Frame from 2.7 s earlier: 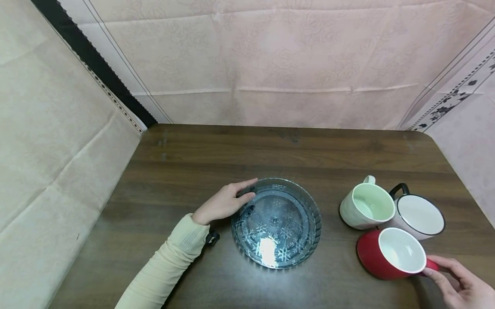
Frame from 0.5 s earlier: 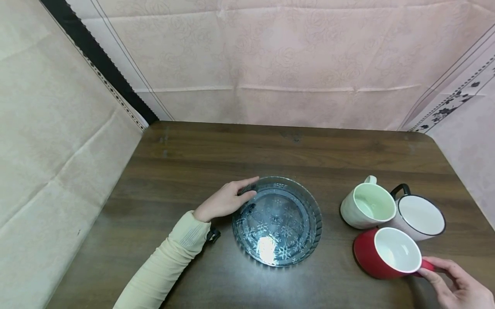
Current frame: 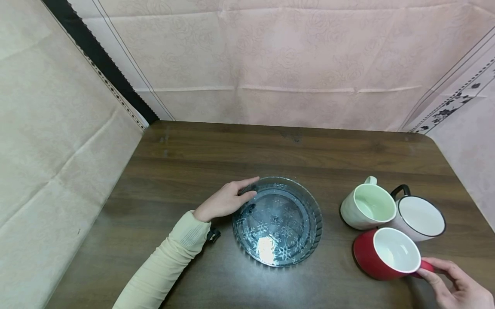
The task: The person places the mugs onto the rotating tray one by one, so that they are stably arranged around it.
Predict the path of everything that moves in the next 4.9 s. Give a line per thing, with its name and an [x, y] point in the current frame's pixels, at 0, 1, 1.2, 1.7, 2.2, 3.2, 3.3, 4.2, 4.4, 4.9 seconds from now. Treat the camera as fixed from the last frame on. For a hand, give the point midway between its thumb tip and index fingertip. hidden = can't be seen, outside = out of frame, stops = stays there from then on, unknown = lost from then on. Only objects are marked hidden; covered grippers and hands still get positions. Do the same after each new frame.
red mug with white interior: [388, 254] [385, 253] [383, 253] [381, 251] [381, 251] [379, 250] [378, 250] stops
right hand: [420, 263] [417, 262] [415, 261] [412, 262] [412, 261] [409, 260] [409, 259] [407, 259] stops

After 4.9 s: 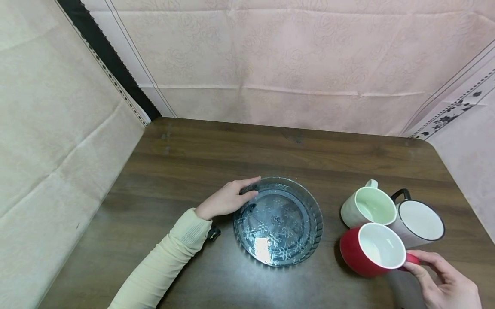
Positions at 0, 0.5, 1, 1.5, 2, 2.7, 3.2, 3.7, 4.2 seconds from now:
red mug with white interior: [374, 250] [372, 248] [370, 248] [367, 246] [364, 246] [361, 243] [359, 243] stops
right hand: [404, 259] [402, 258] [400, 257] [397, 255] [394, 254] [391, 251] [388, 250] stops

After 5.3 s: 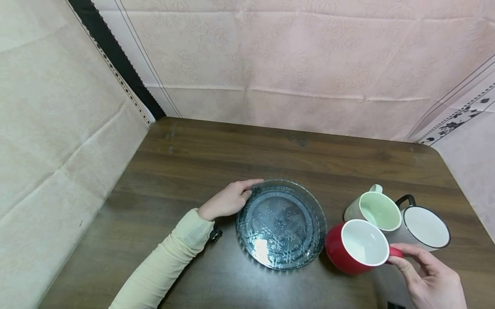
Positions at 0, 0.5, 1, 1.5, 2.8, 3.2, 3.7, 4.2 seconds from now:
red mug with white interior: [358, 246] [357, 247] [356, 246] [355, 246] [349, 243] [347, 243] stops
right hand: [389, 254] [387, 253] [386, 252] [385, 252] [378, 249] [376, 248] stops

